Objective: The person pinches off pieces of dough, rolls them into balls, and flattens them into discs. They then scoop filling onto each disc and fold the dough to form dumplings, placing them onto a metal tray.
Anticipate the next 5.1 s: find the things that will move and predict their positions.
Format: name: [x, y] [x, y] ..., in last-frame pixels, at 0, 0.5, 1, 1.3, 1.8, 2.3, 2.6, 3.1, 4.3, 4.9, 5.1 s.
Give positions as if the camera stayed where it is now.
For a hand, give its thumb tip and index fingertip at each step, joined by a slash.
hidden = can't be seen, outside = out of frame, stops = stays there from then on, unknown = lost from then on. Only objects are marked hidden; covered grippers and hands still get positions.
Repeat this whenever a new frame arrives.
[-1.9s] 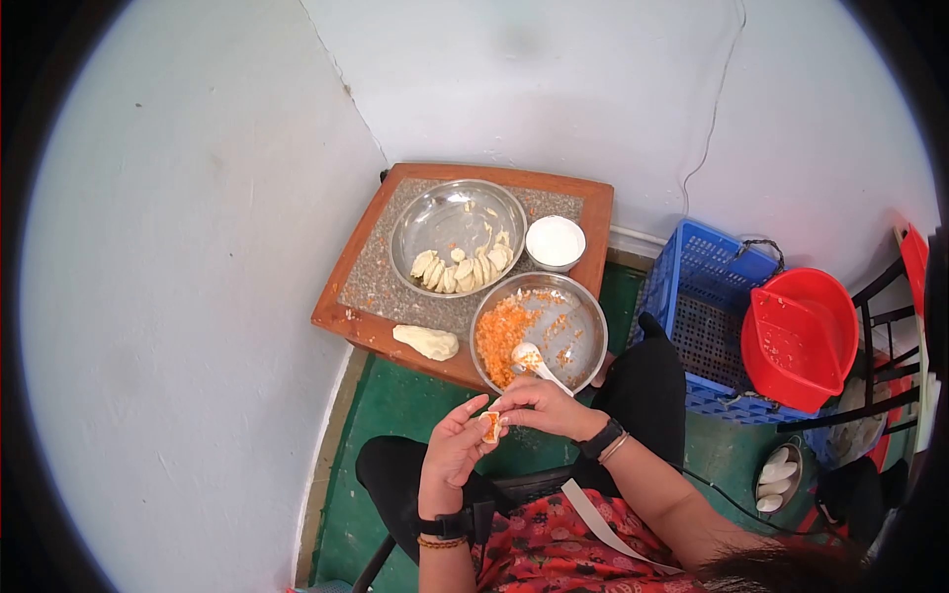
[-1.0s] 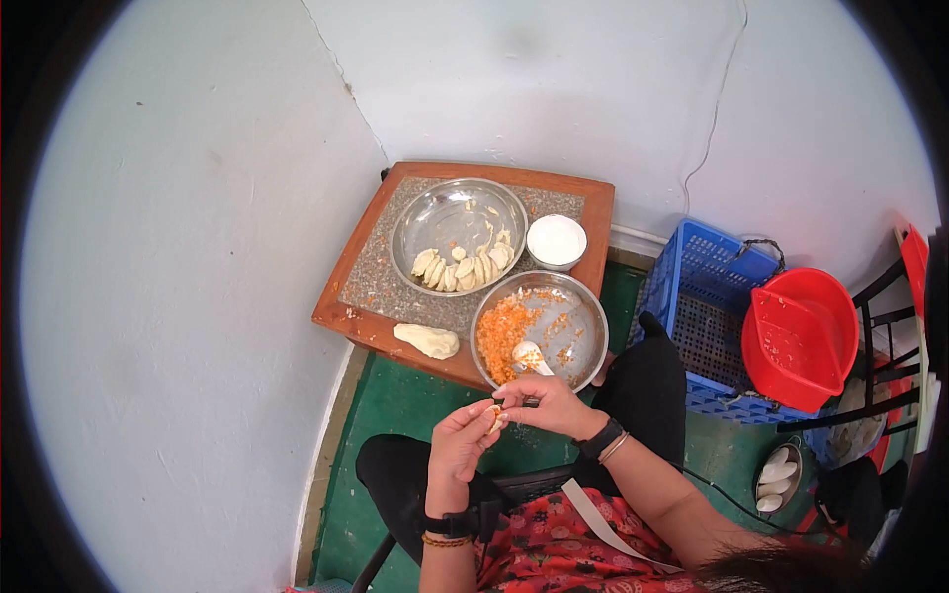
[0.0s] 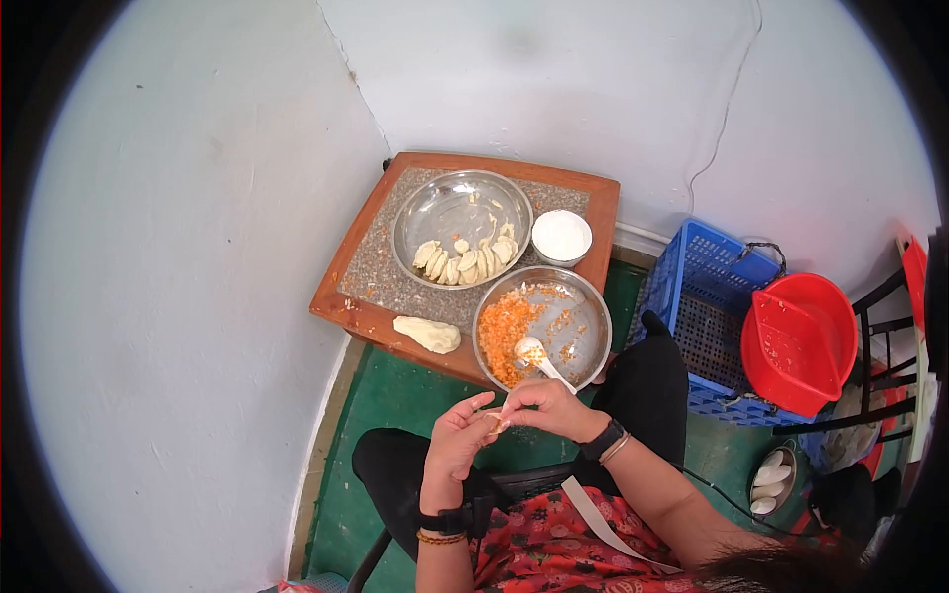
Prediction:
small round filled dumpling: [497, 421] [495, 424] [491, 413] [485, 395] [488, 399] [490, 402] [490, 402] [490, 410] [492, 399] [490, 410] [491, 411]
left hand: [493, 416]/[491, 397] [498, 421]/[492, 395] [482, 409]/[481, 389] [473, 398]/[478, 383] [485, 401]/[486, 386] [485, 403]/[487, 389] [486, 401]/[489, 391] [486, 404]/[492, 395] [482, 399]/[490, 386] [485, 406]/[485, 388] [481, 404]/[481, 386]
right hand: [509, 423]/[509, 416] [506, 426]/[500, 413] [506, 410]/[506, 405] [503, 400]/[503, 392] [501, 405]/[499, 385] [501, 410]/[501, 397] [501, 410]/[501, 398] [501, 410]/[501, 404] [501, 402]/[505, 396] [498, 415]/[496, 398] [500, 413]/[499, 400]

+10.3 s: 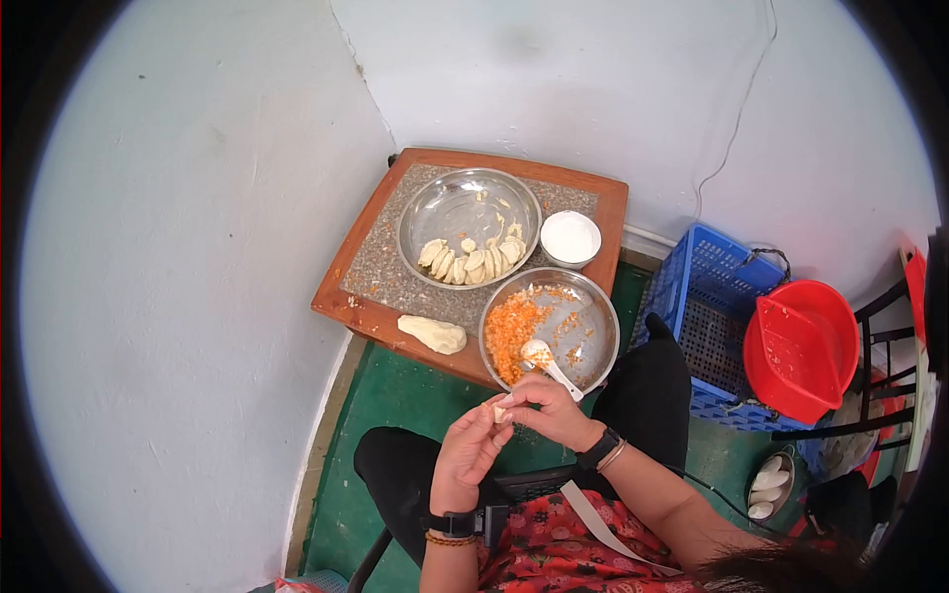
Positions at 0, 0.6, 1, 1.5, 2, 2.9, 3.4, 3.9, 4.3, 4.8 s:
small round filled dumpling: [501, 412] [505, 404] [507, 406] [509, 400] [508, 404] [507, 402] [506, 403] [503, 408] [502, 405] [489, 302]
left hand: [484, 406]/[502, 398] [492, 405]/[497, 388] [492, 402]/[504, 390] [497, 403]/[500, 385] [492, 400]/[505, 390] [495, 404]/[501, 388] [493, 404]/[498, 388] [500, 407]/[497, 389] [494, 403]/[493, 387] [461, 399]/[467, 386]
right hand: [509, 417]/[505, 404] [511, 407]/[515, 400] [513, 409]/[515, 399] [517, 398]/[517, 393] [515, 404]/[519, 395] [522, 403]/[518, 395] [513, 412]/[517, 392] [508, 427]/[510, 375] [507, 416]/[493, 392] [496, 311]/[495, 298]

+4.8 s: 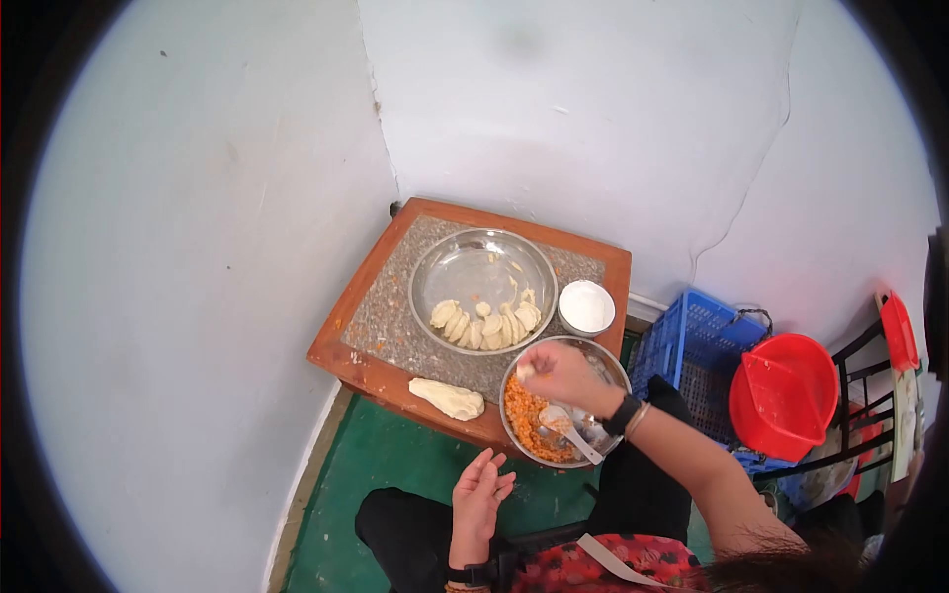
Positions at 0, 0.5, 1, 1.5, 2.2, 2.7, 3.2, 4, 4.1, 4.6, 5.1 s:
small round filled dumpling: [523, 372] [495, 303] stops
left hand: [488, 466]/[490, 452] [479, 462]/[481, 450] [479, 462]/[485, 455] [462, 461]/[479, 458] [462, 462]/[470, 455] [482, 438]/[451, 413] [481, 414]/[469, 400] stops
right hand: [529, 382]/[526, 368] [497, 309]/[492, 290] [514, 290]/[512, 283] [469, 422]/[460, 401] [473, 416]/[462, 410] [477, 416]/[471, 409] [477, 413]/[470, 407] [478, 414]/[479, 407] [477, 416]/[479, 405] [478, 414]/[471, 398] [476, 416]/[473, 408]

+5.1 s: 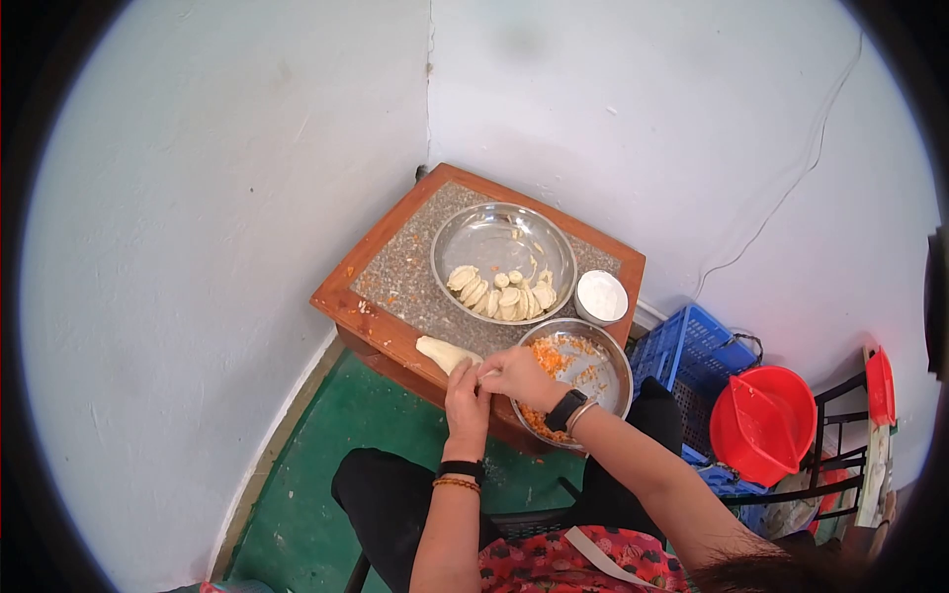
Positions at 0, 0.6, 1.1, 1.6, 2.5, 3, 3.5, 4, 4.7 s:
small piece of dough: [489, 372] [510, 358] [524, 382] [548, 412] [540, 449] [532, 439] [531, 421] hidden hidden
left hand: [486, 382]/[478, 368] [484, 384]/[479, 365] [485, 379]/[488, 364] [538, 409]/[531, 393] [531, 426]/[538, 411] [502, 412]/[529, 396] [492, 402]/[518, 381] [482, 417]/[511, 394] [497, 440]/[543, 406]
right hand: [486, 382]/[484, 374] [509, 354]/[501, 347] [536, 382]/[521, 374] [551, 431]/[545, 406] [569, 377]/[580, 334] [590, 304]/[596, 322] [551, 448]/[537, 430] [521, 496]/[513, 455] [514, 443]/[532, 394]

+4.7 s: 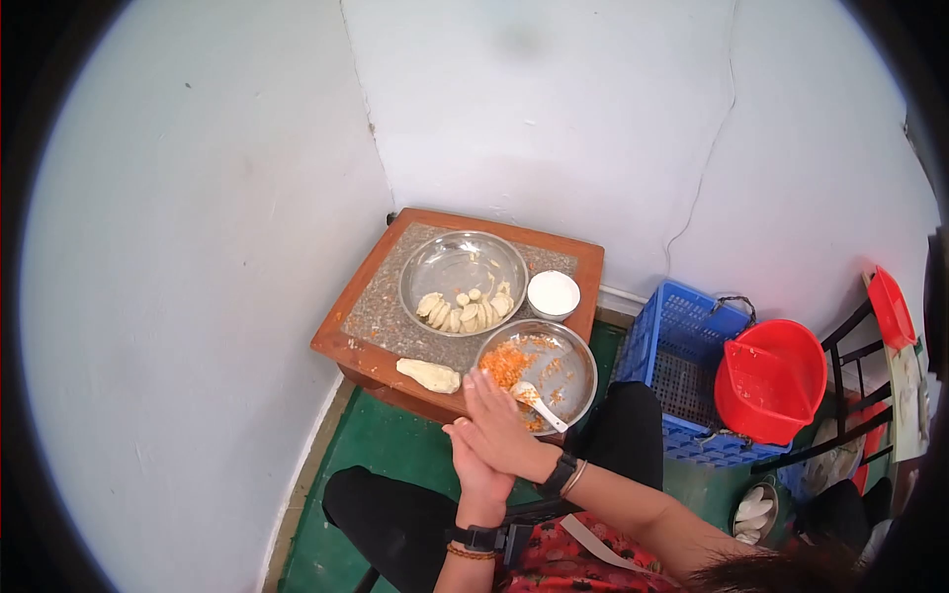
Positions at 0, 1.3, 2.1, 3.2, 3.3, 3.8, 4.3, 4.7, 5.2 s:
small piece of dough: hidden hidden hidden hidden hidden hidden [479, 442] [495, 422] [486, 426]
left hand: [443, 426]/[486, 395] [426, 424]/[467, 388] [429, 425]/[471, 389] [429, 427]/[456, 396] [430, 422]/[468, 386] [430, 420]/[475, 383] [424, 423]/[462, 388] [475, 416]/[487, 402] [486, 425]/[473, 408]
right hand: [462, 429]/[472, 386] [460, 433]/[466, 385] [458, 423]/[459, 376] [454, 462]/[453, 398] [449, 420]/[462, 365] [449, 418]/[468, 358] [487, 460]/[485, 434] [501, 423]/[493, 417] [497, 431]/[491, 417]

